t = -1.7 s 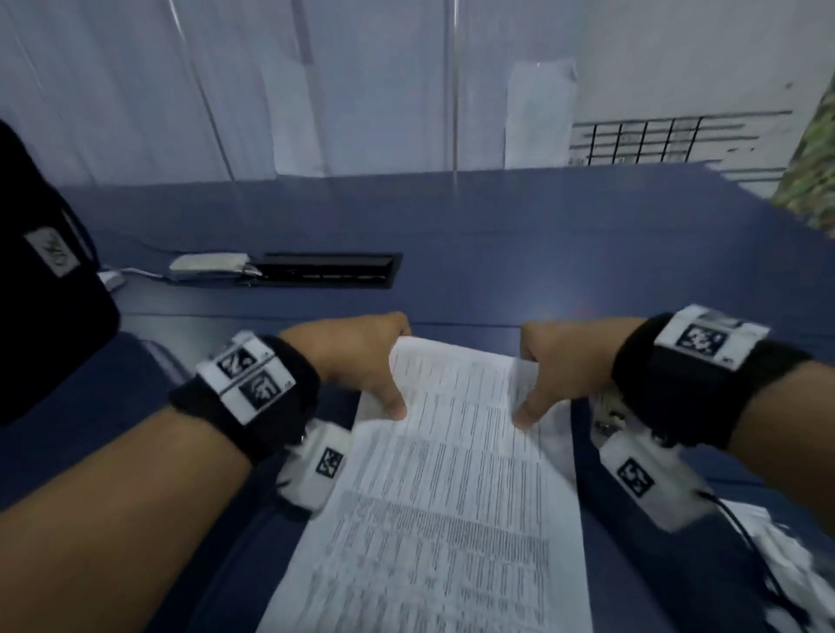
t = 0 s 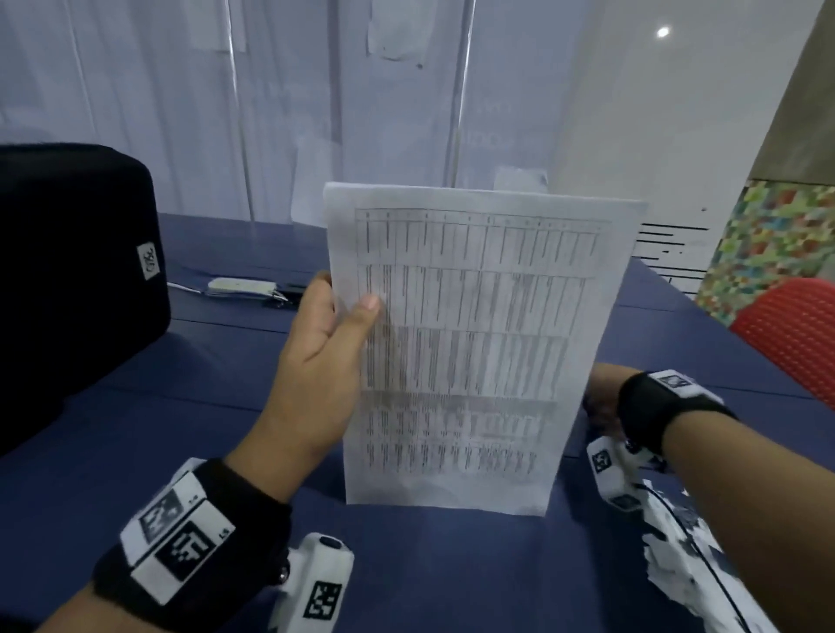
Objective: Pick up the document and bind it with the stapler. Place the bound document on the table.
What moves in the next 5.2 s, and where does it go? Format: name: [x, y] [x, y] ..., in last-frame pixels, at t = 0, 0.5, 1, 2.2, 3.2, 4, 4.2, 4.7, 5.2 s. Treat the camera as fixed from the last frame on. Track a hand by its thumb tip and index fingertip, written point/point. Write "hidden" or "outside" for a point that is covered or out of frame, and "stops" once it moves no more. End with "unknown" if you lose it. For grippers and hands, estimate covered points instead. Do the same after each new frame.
printed paper document: [467, 355] [454, 361] [472, 371] [520, 434] [423, 382] [456, 477] [445, 488] stops
beige stapler: hidden [650, 340] [529, 30] [468, 88] [567, 395] [557, 392] stops
left hand: [366, 295]/[381, 271] [371, 300]/[386, 283] [412, 302]/[416, 316] [426, 310]/[436, 331] [338, 300]/[350, 285] [366, 425]/[383, 400] [365, 434]/[380, 390] [520, 538]/[494, 475] outside
right hand: [562, 383]/[575, 390] [657, 306]/[659, 310] outside outside/[442, 85] [568, 382]/[573, 390] [550, 452]/[546, 464] [539, 467]/[544, 483] [648, 630]/outside outside

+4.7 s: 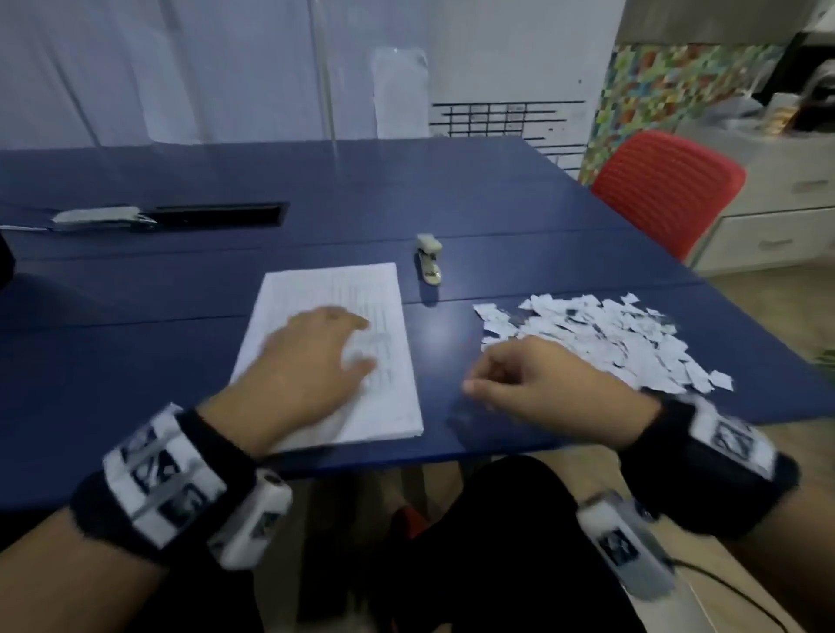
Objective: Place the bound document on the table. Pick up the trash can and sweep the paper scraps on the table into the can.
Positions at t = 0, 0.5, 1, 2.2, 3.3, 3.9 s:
white plastic trash can: hidden outside outside [609, 554] [597, 530] [574, 550]
pile of torn paper scraps: [603, 339] [603, 339] [603, 339] [603, 339] [585, 352] [606, 370]
left hand: [377, 351]/[364, 320] [533, 488]/[495, 436] [527, 486]/[498, 427] [529, 472]/[519, 480] [526, 474]/[532, 500] [524, 475]/[508, 513]
right hand: [464, 382]/[474, 388] outside outside [702, 485]/[690, 495] [685, 385]/[671, 347] [678, 497]/[639, 429]

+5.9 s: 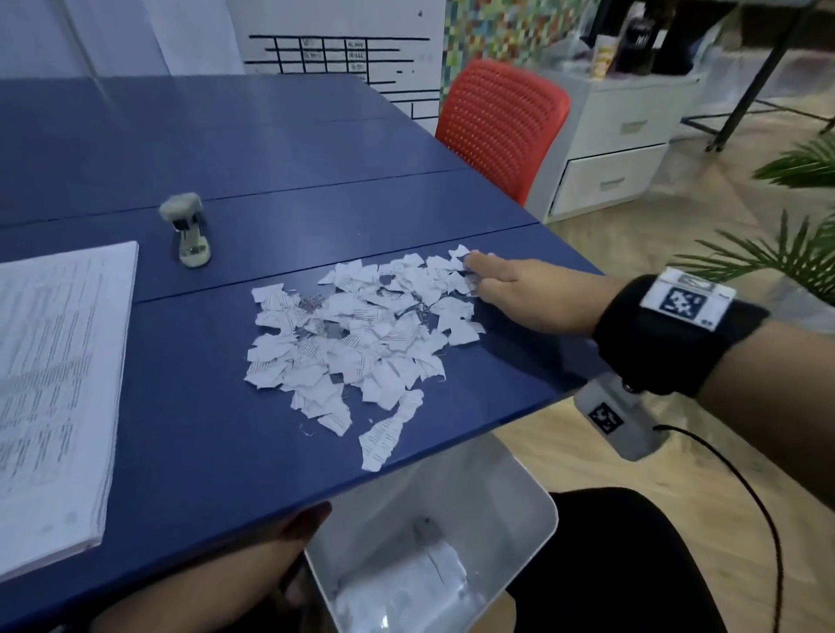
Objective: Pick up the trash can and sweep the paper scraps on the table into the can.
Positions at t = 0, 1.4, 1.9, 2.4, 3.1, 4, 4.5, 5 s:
white plastic trash can: hidden hidden [431, 561] [421, 565] [414, 570] [421, 564] [404, 583] [413, 569]
pile of torn paper scraps: hidden hidden [355, 363] [349, 360] [348, 351] [337, 354] [332, 348] [331, 342]

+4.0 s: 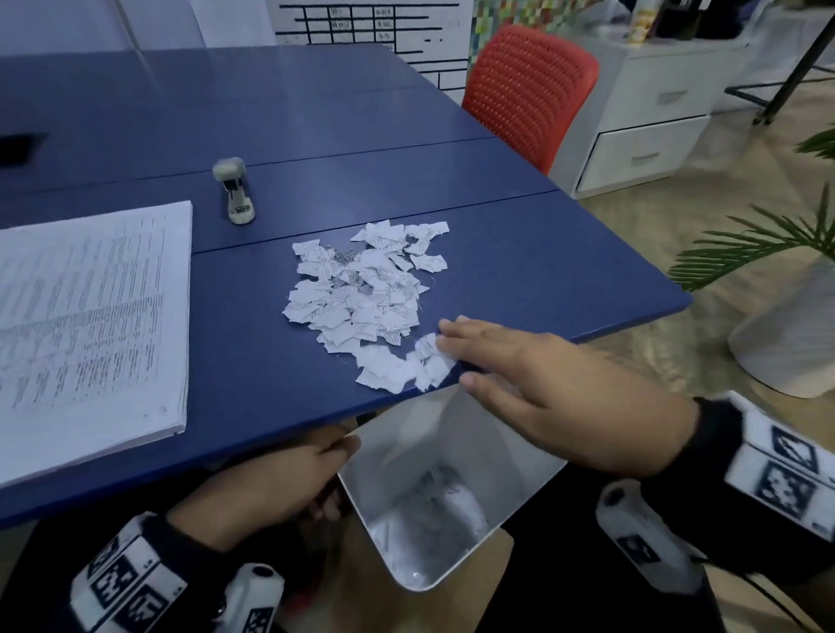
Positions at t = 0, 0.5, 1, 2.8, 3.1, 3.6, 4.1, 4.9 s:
white plastic trash can: [437, 483] [421, 499] [430, 490] [446, 469] [432, 482] [415, 489] [439, 481] [441, 479]
pile of torn paper scraps: [368, 300] [364, 293] [362, 288] [369, 312] [363, 338] [333, 321] [350, 312] [331, 302]
left hand: [358, 438]/[362, 464] [355, 436]/[360, 461] [355, 436]/[364, 443] [353, 434]/[361, 466] [349, 431]/[346, 483] [349, 439]/[358, 452] [356, 440]/[373, 431] [345, 445]/[355, 469]
right hand: [463, 374]/[433, 331] [407, 451]/[377, 383] [443, 435]/[418, 359] [473, 332]/[437, 287] [479, 406]/[434, 341] [410, 442]/[373, 364] [439, 361]/[418, 302] [409, 251]/[394, 231]

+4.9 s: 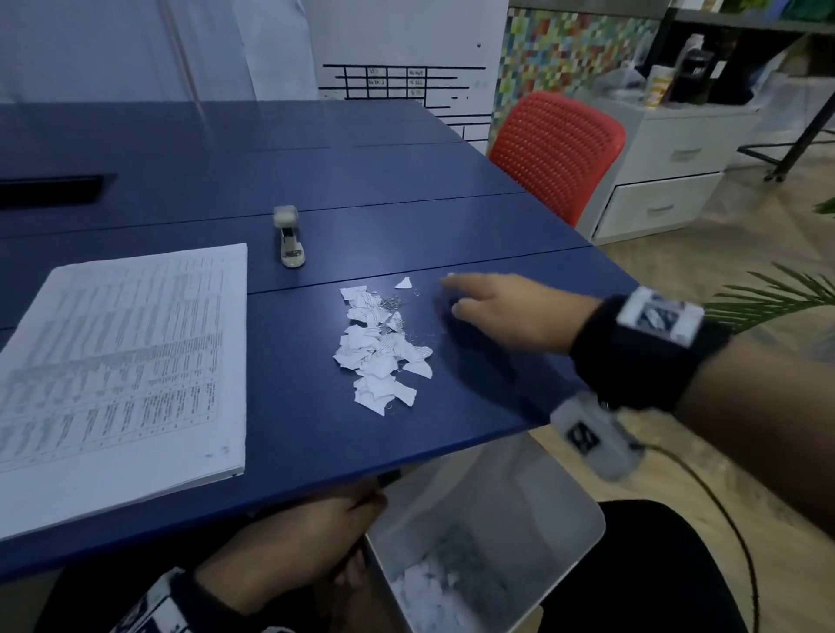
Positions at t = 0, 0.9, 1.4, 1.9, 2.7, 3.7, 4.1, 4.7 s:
pile of torn paper scraps: [378, 347] [380, 378] [390, 377] [397, 384] hidden hidden hidden hidden
left hand: [384, 492]/[393, 518] [367, 483]/[355, 551] unknown
right hand: [458, 304]/[441, 282] [379, 333]/[379, 330] [423, 339]/[421, 331] unknown

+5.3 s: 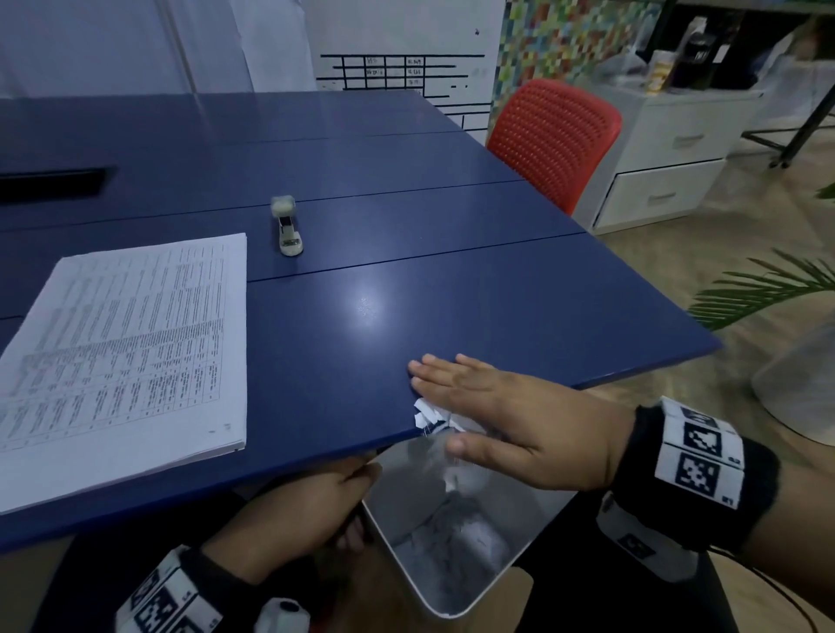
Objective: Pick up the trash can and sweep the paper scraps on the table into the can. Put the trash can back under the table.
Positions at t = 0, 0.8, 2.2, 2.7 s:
white plastic trash can: [463, 519] [463, 521] [576, 514] [535, 572]
pile of torn paper scraps: [437, 420] [458, 553] [555, 549] [513, 597]
left hand: [381, 462]/[398, 466] [382, 461]/[383, 493] [480, 417]/[461, 346] [473, 421]/[457, 348]
right hand: [448, 435]/[417, 375] [483, 532]/[438, 472] [619, 591]/[614, 589] outside

